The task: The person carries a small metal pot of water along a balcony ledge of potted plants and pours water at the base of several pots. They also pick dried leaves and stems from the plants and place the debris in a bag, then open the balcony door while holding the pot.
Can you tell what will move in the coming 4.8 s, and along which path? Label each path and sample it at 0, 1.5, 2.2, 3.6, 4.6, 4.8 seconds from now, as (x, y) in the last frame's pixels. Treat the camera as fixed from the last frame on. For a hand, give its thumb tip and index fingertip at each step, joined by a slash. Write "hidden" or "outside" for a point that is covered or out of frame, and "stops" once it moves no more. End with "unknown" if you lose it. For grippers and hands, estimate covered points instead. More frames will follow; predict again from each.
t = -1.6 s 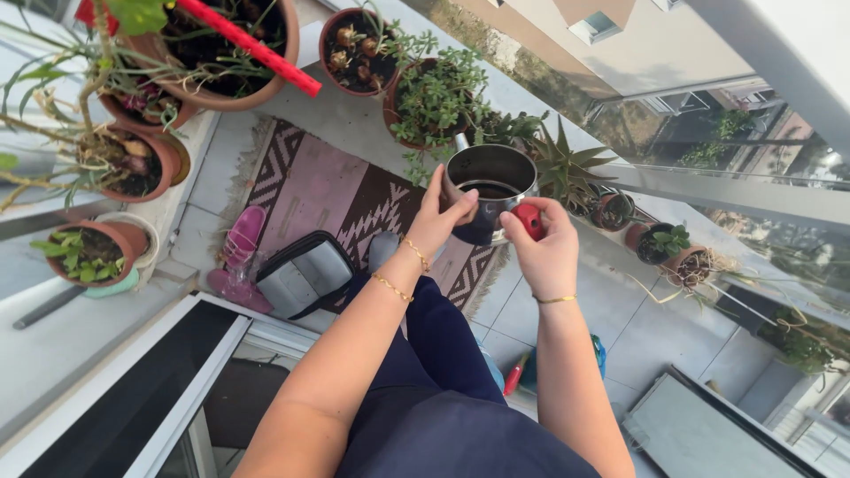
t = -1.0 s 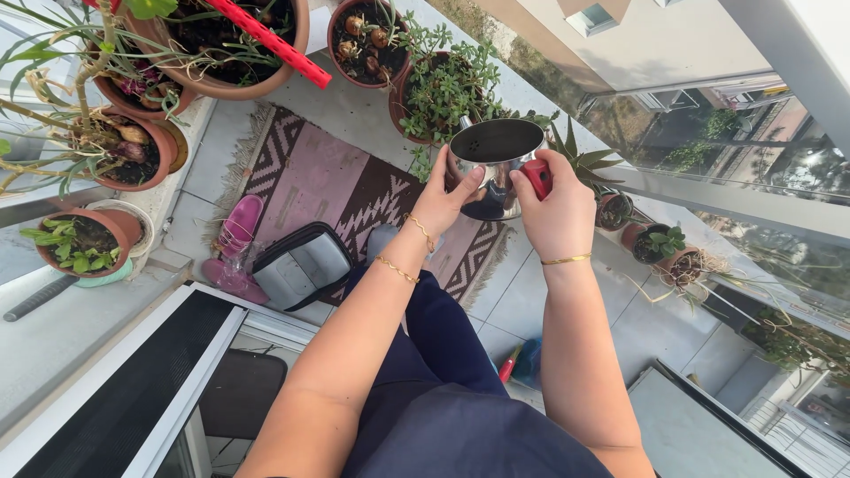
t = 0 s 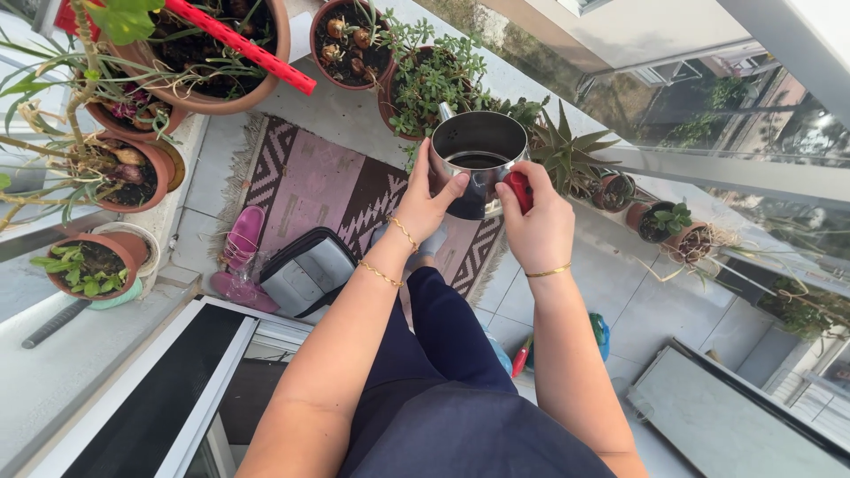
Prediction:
steel teapot with red handle: (478, 159) (626, 263) (770, 388) outside outside outside
left hand: (463, 177)/(427, 141) (595, 258)/(588, 223) (764, 372)/(758, 338) outside outside outside
right hand: (500, 185)/(516, 168) (629, 320)/(638, 317) (758, 434)/(732, 444) outside outside outside

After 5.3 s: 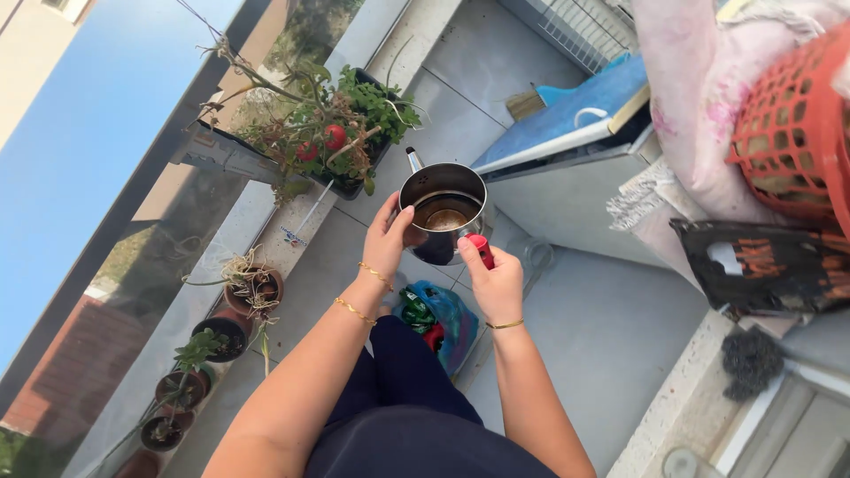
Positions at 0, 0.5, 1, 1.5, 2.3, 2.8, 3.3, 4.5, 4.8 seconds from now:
steel teapot with red handle: (444, 212) (423, 130) (413, 105) (402, 96) (394, 95) (410, 153) (385, 187) (338, 208) (344, 208)
left hand: (409, 209)/(402, 192) (404, 142)/(400, 136) (396, 124)/(401, 129) (386, 114)/(396, 119) (383, 119)/(390, 124) (404, 166)/(377, 161) (376, 199)/(353, 193) (319, 210)/(319, 206) (324, 210)/(324, 206)
right hand: (465, 243)/(467, 264) (434, 127)/(457, 143) (407, 105)/(435, 104) (385, 99)/(416, 88) (382, 106)/(408, 92) (434, 160)/(446, 162) (410, 192)/(422, 195) (336, 219)/(351, 225) (343, 218)/(355, 223)

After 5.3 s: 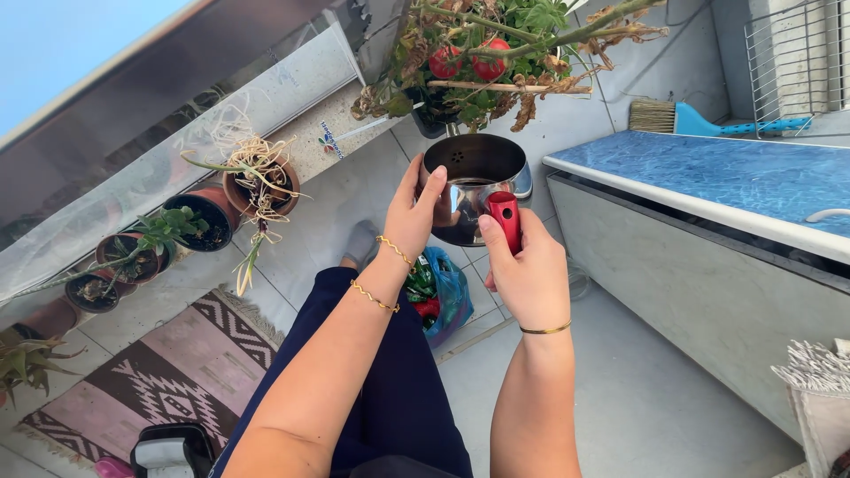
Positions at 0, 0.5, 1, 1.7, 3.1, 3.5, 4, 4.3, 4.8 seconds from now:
steel teapot with red handle: (475, 186) (500, 187) (547, 189) (584, 187) (540, 150) (539, 158) (543, 166) (543, 163) (544, 158)
left hand: (439, 171)/(429, 155) (465, 176)/(455, 158) (515, 198)/(497, 159) (529, 113)/(529, 94) (525, 73)/(510, 69) (533, 69)/(516, 44) (517, 66)/(507, 70) (509, 73)/(508, 72) (521, 60)/(512, 62)
right hand: (483, 218)/(490, 225) (510, 219)/(517, 228) (578, 234)/(562, 248) (601, 227)/(587, 237) (557, 182)/(549, 193) (555, 189)/(547, 199) (557, 197)/(550, 208) (558, 193)/(551, 204) (559, 188)/(552, 200)

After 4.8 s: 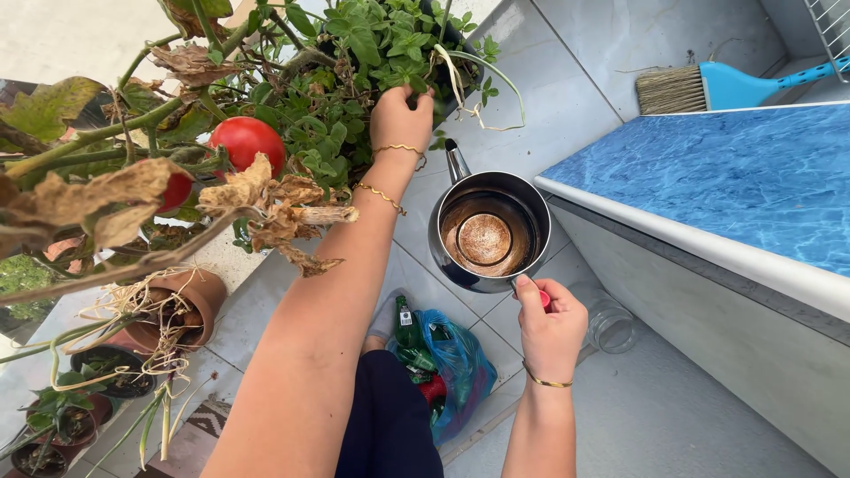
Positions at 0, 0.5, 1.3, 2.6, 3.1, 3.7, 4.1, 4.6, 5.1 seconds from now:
steel teapot with red handle: (490, 232) (494, 231) (493, 228) (496, 243) (503, 242) (507, 252) (501, 270) (513, 260) (507, 259)
left hand: (431, 92)/(424, 97) (428, 93)/(425, 97) (421, 100)/(428, 98) (436, 83)/(443, 91) (419, 86)/(427, 91) (417, 128)/(417, 118) (437, 102)/(434, 101) (428, 108)/(425, 107) (441, 101)/(434, 102)
right hand: (522, 277)/(518, 296) (526, 278)/(521, 296) (526, 277)/(517, 294) (524, 292)/(518, 307) (533, 293)/(522, 307) (535, 306)/(525, 320) (530, 325)/(519, 339) (540, 315)/(530, 331) (533, 313)/(526, 328)

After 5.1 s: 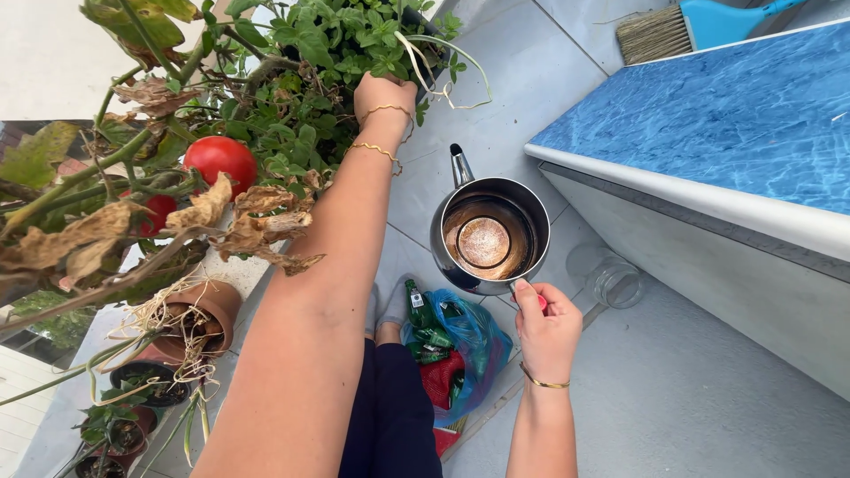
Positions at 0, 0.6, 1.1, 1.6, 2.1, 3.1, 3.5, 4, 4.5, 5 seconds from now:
steel teapot with red handle: (490, 235) (493, 238) (488, 236) (491, 234) (491, 235) (493, 297) (467, 382) (444, 402) (409, 392) (402, 341)
small green leafy sprig: hidden hidden hidden hidden hidden (403, 288) (330, 387) (260, 431) (284, 402) (332, 369)
left hand: (410, 87)/(404, 88) (386, 108)/(381, 114) (389, 84)/(393, 88) (404, 99)/(405, 97) (408, 91)/(406, 87) (387, 234)/(406, 227) (298, 323)/(326, 309) (230, 369)/(259, 365) (281, 344)/(312, 332) (354, 355)/(358, 339)
right hand: (521, 283)/(517, 298) (526, 286)/(519, 301) (519, 283)/(513, 299) (520, 282)/(515, 297) (520, 283)/(514, 298) (528, 354)/(518, 370) (509, 448)/(497, 463) outside (457, 473)/(454, 477) (458, 408)/(461, 408)

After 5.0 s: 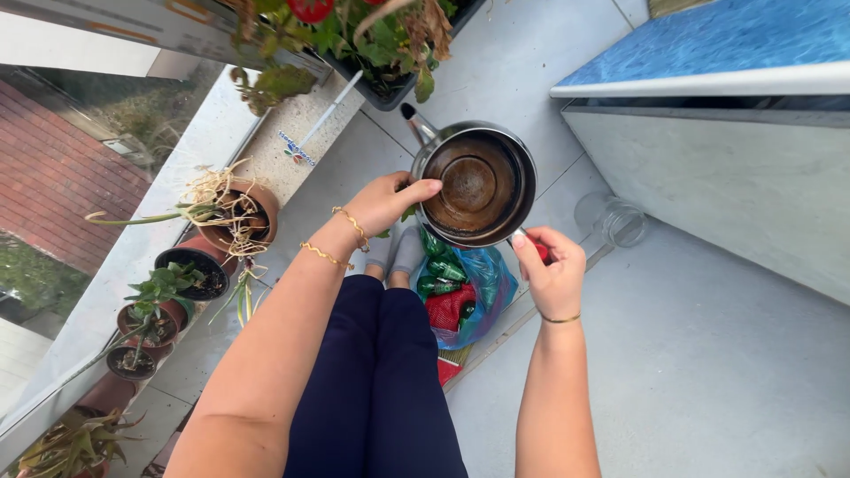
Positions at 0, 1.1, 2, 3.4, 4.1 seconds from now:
steel teapot with red handle: (471, 183) (421, 205) (438, 216) (431, 254) (437, 245)
small green leafy sprig: (405, 210) (383, 236) (398, 251) (396, 285) (401, 278)
green glass bottle: (436, 250) hidden (459, 259) (445, 287) (449, 284)
left hand: (435, 185)/(422, 196) (397, 214)/(389, 221) (413, 224)/(398, 235) (412, 265)/(396, 272) (417, 257)/(404, 261)
right hand: (518, 238)/(517, 244) (425, 226)/(430, 217) (453, 273)/(463, 255) (460, 303)/(457, 292) (467, 293)/(467, 287)

